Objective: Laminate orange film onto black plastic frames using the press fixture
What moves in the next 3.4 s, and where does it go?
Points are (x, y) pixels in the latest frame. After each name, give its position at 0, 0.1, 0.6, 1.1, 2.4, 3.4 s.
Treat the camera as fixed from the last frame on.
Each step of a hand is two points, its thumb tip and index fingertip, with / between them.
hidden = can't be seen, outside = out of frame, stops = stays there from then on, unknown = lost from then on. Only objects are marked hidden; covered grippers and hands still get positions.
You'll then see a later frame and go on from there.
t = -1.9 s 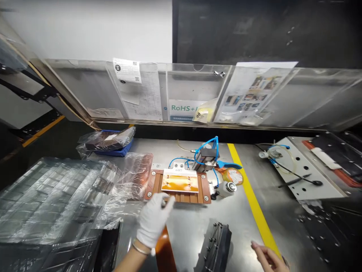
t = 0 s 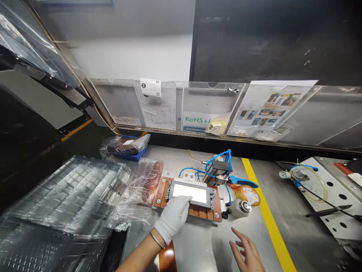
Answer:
black plastic frame: (191, 194) (190, 195) (190, 194) (189, 225) (190, 247) (171, 249)
left hand: (190, 209)/(193, 199) (195, 210)/(195, 193) (168, 192)/(164, 183) (166, 219)/(164, 214) (169, 246)/(181, 242) (193, 268)/(193, 258)
right hand: (232, 241)/(230, 230) (228, 227)/(228, 214) (222, 212)/(220, 206) (219, 237)/(213, 231) (211, 269)/(206, 251) (197, 260)/(191, 250)

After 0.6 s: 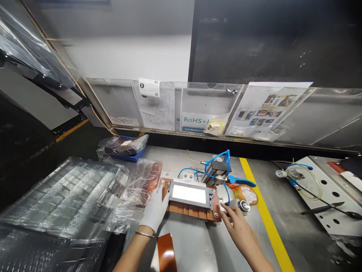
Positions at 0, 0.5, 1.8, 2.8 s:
black plastic frame: (189, 194) (190, 226) (190, 248) (172, 250)
left hand: (168, 193)/(164, 184) (167, 220)/(164, 215) (169, 247)/(182, 243) (194, 269)/(194, 259)
right hand: (221, 212)/(219, 206) (219, 237)/(213, 231) (212, 269)/(207, 252) (199, 261)/(192, 251)

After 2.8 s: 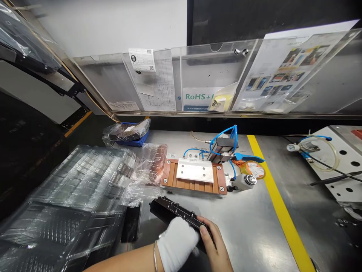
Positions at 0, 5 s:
black plastic frame: (180, 218) (172, 258)
left hand: (201, 231)/(200, 223) (173, 202)/(181, 226)
right hand: (204, 225)/(198, 218) (171, 249)/(178, 256)

